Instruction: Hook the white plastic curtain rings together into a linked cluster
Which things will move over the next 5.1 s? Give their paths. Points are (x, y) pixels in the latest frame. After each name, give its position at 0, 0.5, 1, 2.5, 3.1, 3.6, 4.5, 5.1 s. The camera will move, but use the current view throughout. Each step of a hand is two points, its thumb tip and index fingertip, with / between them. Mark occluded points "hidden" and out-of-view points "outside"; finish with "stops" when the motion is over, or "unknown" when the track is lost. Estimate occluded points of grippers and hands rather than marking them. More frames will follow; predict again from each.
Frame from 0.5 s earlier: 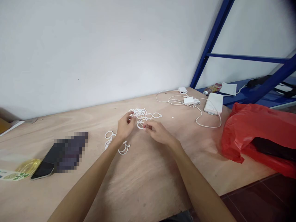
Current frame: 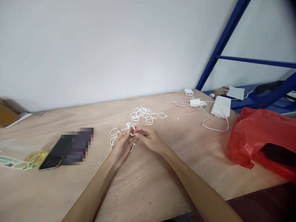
white plastic curtain ring: (131, 129) (135, 137) (134, 139) hidden hidden hidden hidden hidden
white plastic curtain ring: hidden hidden hidden (127, 134) (136, 140) hidden hidden hidden
white plastic curtain ring: hidden hidden hidden (140, 128) (140, 128) (143, 129) (133, 134) (133, 136)
left hand: (130, 128)/(136, 128) (139, 139)/(137, 141) (138, 139)/(139, 139) (129, 131)/(134, 133) (140, 142)/(141, 133) (126, 143)/(129, 131) (135, 139)/(130, 127) (136, 141)/(132, 129)
right hand: (136, 133)/(133, 134) (135, 131)/(135, 135) (134, 133)/(134, 139) (132, 138)/(129, 139) (136, 132)/(136, 138) (147, 128)/(148, 128) (137, 132)/(138, 133) (137, 128)/(137, 130)

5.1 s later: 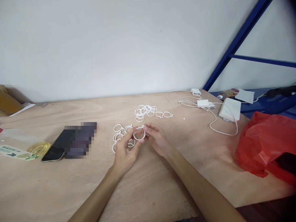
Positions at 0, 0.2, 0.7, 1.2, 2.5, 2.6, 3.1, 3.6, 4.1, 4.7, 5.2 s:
white plastic curtain ring: hidden hidden hidden hidden (147, 116) (149, 116) (168, 120) (178, 123) (149, 127) (145, 138) (141, 137)
left hand: (142, 140)/(138, 126) (143, 141)/(140, 126) (144, 141)/(140, 126) (145, 141)/(146, 131) (135, 138)/(135, 128) (136, 138)/(136, 129) (139, 140)/(140, 132) (145, 144)/(147, 136) (147, 136)/(149, 130) (143, 133)/(142, 145) (148, 140)/(142, 140)
right hand: (144, 127)/(143, 128) (144, 128)/(142, 127) (143, 133)/(143, 129) (144, 130)/(143, 132) (144, 115)/(143, 115) (151, 114)/(149, 115) (169, 118)/(167, 121) (183, 118)/(180, 121) (154, 118)/(154, 124) (147, 128)/(142, 131) (144, 129)/(142, 130)

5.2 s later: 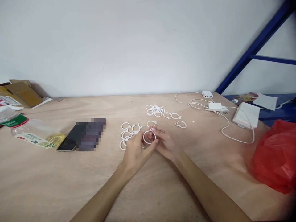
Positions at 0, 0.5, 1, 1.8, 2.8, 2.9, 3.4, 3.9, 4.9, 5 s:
white plastic curtain ring: (151, 125) (151, 125) (152, 127) (145, 132) hidden hidden hidden hidden hidden hidden
white plastic curtain ring: (181, 125) (181, 125) (181, 125) (181, 125) (181, 124) (181, 124) (146, 134) (146, 138) hidden hidden
left hand: (155, 140)/(149, 140) (151, 139)/(147, 139) (138, 136)/(135, 122) (148, 136)/(143, 128) (142, 137)/(141, 127) (142, 137)/(141, 126) (149, 139)/(147, 126) (149, 142)/(150, 138) (147, 141)/(145, 131) (147, 142)/(144, 129)
right hand: (152, 129)/(150, 129) (150, 130)/(149, 132) (156, 131)/(153, 131) (152, 127)/(150, 122) (181, 126)/(182, 124) (180, 127)/(179, 128) (151, 134)/(150, 136) (148, 134)/(145, 134) (165, 123)/(165, 117) (164, 123)/(166, 117)

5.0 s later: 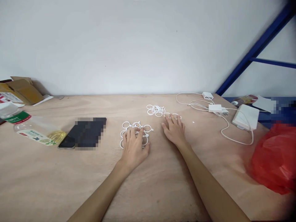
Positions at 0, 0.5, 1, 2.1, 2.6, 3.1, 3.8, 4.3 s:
white plastic curtain ring: (167, 115) (155, 122) (147, 129) (147, 136) (149, 136) hidden hidden hidden
white plastic curtain ring: (176, 117) (176, 117) (176, 117) (176, 117) (176, 117) (176, 116) (168, 123) (143, 127)
left hand: (146, 141)/(144, 129) (147, 138)/(146, 127) (114, 122)/(105, 115) (153, 138)/(151, 131) (155, 137)/(154, 133) (144, 140)/(147, 131) (144, 134)/(145, 128) (144, 130)/(147, 129)
right hand: (164, 123)/(165, 117) (159, 126)/(154, 122) (153, 132)/(147, 127) (150, 130)/(149, 125) (151, 128)/(150, 134) (166, 122)/(166, 117) (165, 125)/(167, 123) (147, 132)/(144, 132)

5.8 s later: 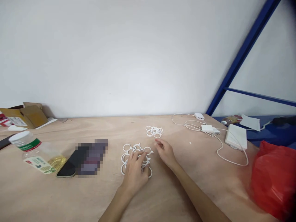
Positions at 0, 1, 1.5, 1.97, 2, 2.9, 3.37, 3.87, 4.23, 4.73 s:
white plastic curtain ring: hidden (171, 140) (174, 142) (174, 141) (175, 141) (152, 147) (149, 157) (150, 160) (146, 158) hidden
left hand: (145, 163)/(150, 152) (148, 162)/(151, 154) (157, 154)/(157, 147) (166, 143)/(166, 149) (165, 143)/(165, 149) (157, 143)/(154, 151) (154, 161)/(147, 145) (154, 161)/(153, 160) (148, 159)/(146, 151) (147, 161)/(147, 150)
right hand: (156, 143)/(154, 139) (175, 137)/(176, 142) (177, 139)/(179, 145) (179, 140)/(181, 145) (179, 140)/(181, 145) (155, 150)/(153, 154) (153, 149)/(149, 149) (151, 150)/(150, 154) (152, 148)/(150, 148) (157, 145)/(155, 147)

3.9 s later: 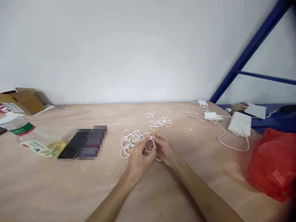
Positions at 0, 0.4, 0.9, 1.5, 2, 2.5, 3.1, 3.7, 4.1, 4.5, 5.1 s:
white plastic curtain ring: hidden hidden (156, 129) (145, 140) (148, 137) (153, 144) (151, 146) hidden hidden hidden hidden
white plastic curtain ring: hidden hidden hidden hidden hidden hidden hidden (151, 123) (163, 118) (152, 140) (152, 144)
left hand: (154, 146)/(153, 145) (147, 145)/(146, 137) (147, 146)/(147, 136) (147, 137)/(149, 137) (148, 137)/(149, 136) (156, 145)/(154, 138) (155, 145)/(156, 147) (144, 146)/(147, 136) (145, 144)/(147, 136) (153, 143)/(152, 135) (157, 150)/(153, 137)
right hand: (151, 136)/(150, 139) (153, 134)/(150, 134) (157, 132)/(156, 133) (151, 142)/(147, 146) (152, 140)/(149, 139) (154, 136)/(153, 142) (152, 138)/(152, 144) (151, 126)/(149, 125) (164, 118)/(162, 120) (151, 138)/(155, 135) (153, 137)/(151, 139)

